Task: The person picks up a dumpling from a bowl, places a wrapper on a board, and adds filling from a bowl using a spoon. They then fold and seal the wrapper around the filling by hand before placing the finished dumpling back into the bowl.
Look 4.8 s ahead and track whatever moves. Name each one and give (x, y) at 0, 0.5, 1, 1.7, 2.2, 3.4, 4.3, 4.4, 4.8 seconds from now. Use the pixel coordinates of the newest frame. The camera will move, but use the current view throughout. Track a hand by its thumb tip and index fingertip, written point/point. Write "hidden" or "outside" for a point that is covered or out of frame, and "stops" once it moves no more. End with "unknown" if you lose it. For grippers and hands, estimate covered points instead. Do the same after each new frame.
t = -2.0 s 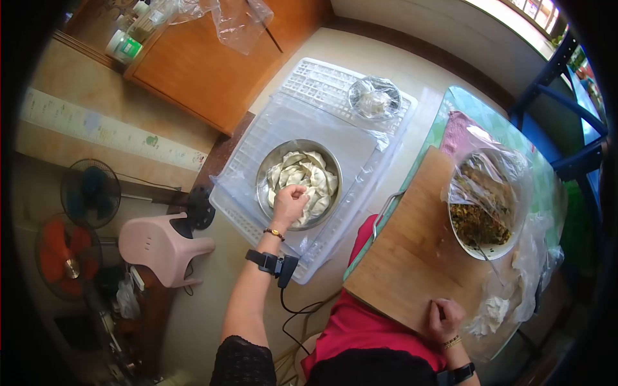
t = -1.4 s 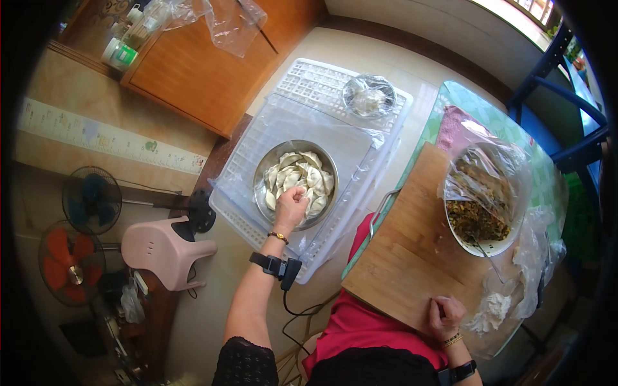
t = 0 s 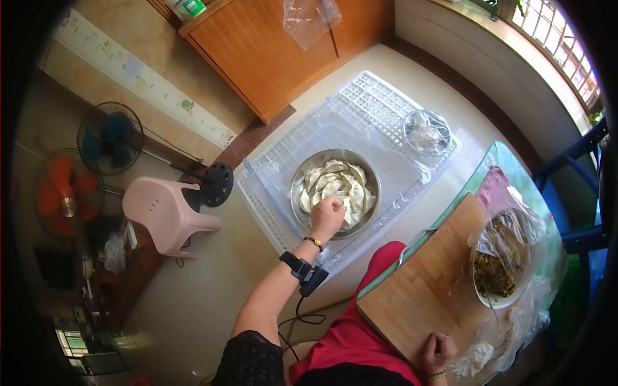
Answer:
folded white dumpling: (341, 205) (342, 202) (344, 205) (345, 209) (347, 207) (325, 218) (332, 214) hidden hidden
left hand: (342, 207)/(340, 207) (336, 216)/(351, 208) (342, 220)/(342, 219) (347, 213)/(345, 213) (348, 209)/(345, 208) (320, 214)/(325, 215) (335, 220)/(333, 219) (334, 220)/(331, 215) (405, 302)/(405, 299)
right hand: (435, 337)/(434, 338) (435, 337)/(435, 338) (435, 337)/(435, 337) (435, 337)/(436, 337) (435, 337)/(437, 337) (436, 337)/(436, 337) (436, 336)/(436, 337) (435, 336)/(435, 336) (459, 364)/(459, 361)

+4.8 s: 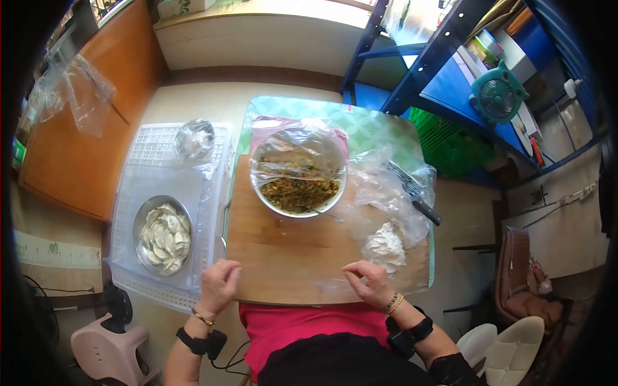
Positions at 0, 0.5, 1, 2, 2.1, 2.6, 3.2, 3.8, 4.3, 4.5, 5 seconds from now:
small round piece of dough: hidden hidden hidden (348, 267) (349, 265) (356, 262) (364, 259) (369, 262) (364, 261) stops
clear plastic cup: (334, 288) (334, 288) (334, 288) hidden hidden hidden (420, 250) (415, 273) (400, 285) stops
left hand: (236, 267)/(236, 266) (305, 267)/(302, 265) (302, 258)/(301, 260) (350, 274)/(335, 261) (354, 272)/(342, 261) (346, 268)/(342, 260) (363, 271)/(365, 261) (369, 269)/(372, 254) (364, 255)/(362, 250) (367, 265)/(366, 258) (375, 258)/(379, 252)
right hand: (347, 273)/(346, 271) (380, 215)/(380, 210) (378, 231)/(378, 216) (381, 255)/(389, 240) (378, 250)/(390, 226) (357, 241)/(364, 214) (433, 247)/(411, 244) (427, 274)/(399, 265) (408, 286)/(383, 281) (411, 282)/(385, 278) (411, 282)/(384, 279)

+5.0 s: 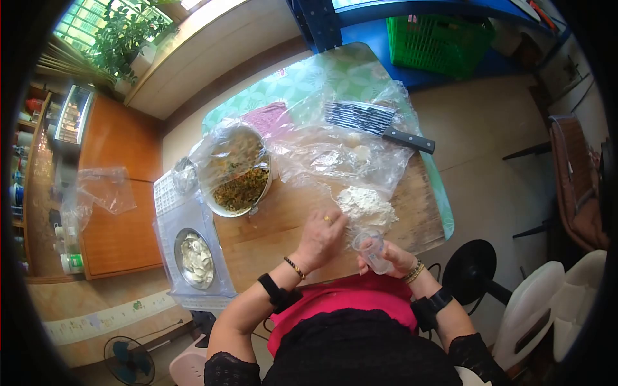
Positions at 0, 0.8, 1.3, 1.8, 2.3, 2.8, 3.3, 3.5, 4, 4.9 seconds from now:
left hand: (342, 227)/(345, 219) (323, 236)/(319, 218) (326, 242)/(320, 225) (325, 244)/(319, 220) (345, 240)/(331, 205) (331, 203)/(312, 182) (335, 204)/(311, 184) (337, 208)/(312, 184) (334, 201)/(311, 183) (323, 254)/(316, 240)

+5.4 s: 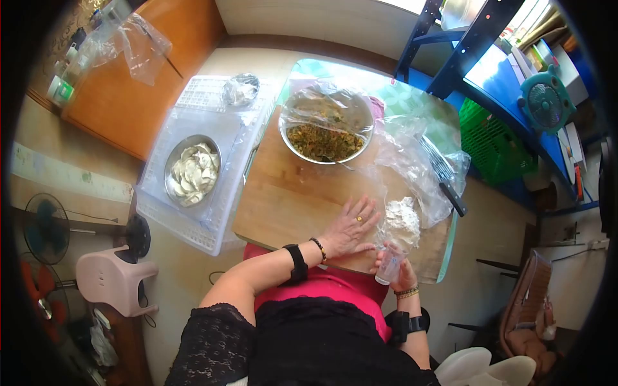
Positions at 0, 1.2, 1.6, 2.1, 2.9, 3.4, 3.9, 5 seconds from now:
small round piece of dough: hidden hidden (353, 224) (351, 222) (359, 220) (340, 219) (350, 214) (346, 225)
clear plastic cup: (390, 263) (350, 226) (370, 208) (366, 208) (379, 200) (360, 209) (360, 211) (352, 229)
right hand: (405, 261)/(386, 242) (339, 226)/(354, 198) (364, 221)/(385, 195) (353, 210)/(378, 183) (368, 207)/(392, 185) (348, 213)/(368, 183) (352, 214)/(367, 184) (340, 231)/(356, 201)

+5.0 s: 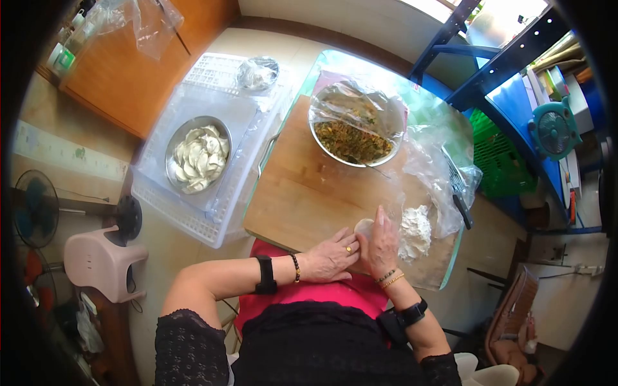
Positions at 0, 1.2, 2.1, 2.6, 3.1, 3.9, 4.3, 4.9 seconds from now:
small round piece of dough: (365, 230) (351, 218) (369, 230) (367, 230) (361, 227) (351, 222) (365, 223) (394, 246)
clear plastic cup: (372, 234) (359, 220) (385, 210) (387, 207) (386, 207) (357, 221) (408, 214) (426, 243)
left hand: (346, 279)/(359, 252) (345, 272)/(348, 244) (356, 264)/(365, 236) (356, 275)/(364, 250) (352, 272)/(359, 246) (341, 271)/(348, 248) (356, 259)/(359, 229) (377, 280)/(391, 258)
right hand: (358, 235)/(380, 207) (349, 219)/(364, 190) (379, 218)/(394, 188) (375, 213)/(396, 186) (376, 209)/(397, 184) (349, 223)/(360, 194) (394, 212)/(419, 191) (416, 245)/(442, 227)

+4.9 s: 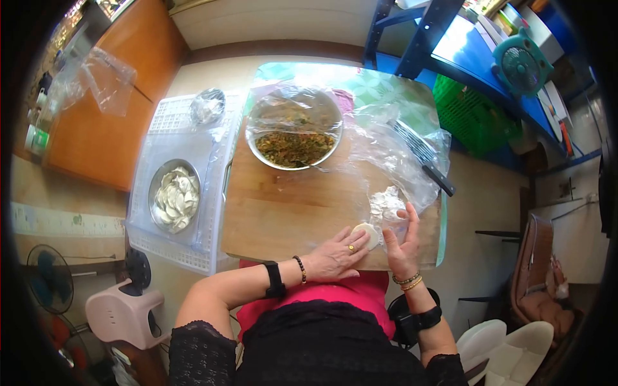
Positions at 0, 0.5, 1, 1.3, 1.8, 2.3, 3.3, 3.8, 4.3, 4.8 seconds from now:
small round piece of dough: (366, 235) (340, 222) (336, 222) (331, 221) (323, 220) (318, 218) (327, 222) (324, 221) (320, 220) (319, 221)
clear plastic cup: (395, 225) (352, 230) (359, 196) (335, 219) (327, 220) (320, 218) (349, 197) (350, 193) (341, 189) (339, 196)
left hand: (357, 274)/(367, 248) (329, 271)/(337, 248) (328, 268)/(334, 244) (328, 271)/(332, 247) (325, 271)/(326, 244) (322, 270)/(321, 242) (330, 266)/(328, 240) (327, 270)/(329, 242) (322, 268)/(323, 241) (317, 265)/(318, 237)
right hand: (383, 230)/(409, 204) (343, 230)/(351, 199) (346, 205)/(368, 177) (328, 224)/(337, 193) (319, 228)/(324, 199) (315, 225)/(318, 193) (339, 205)/(355, 174) (336, 196)/(356, 169) (328, 196)/(345, 166) (325, 200)/(346, 172)

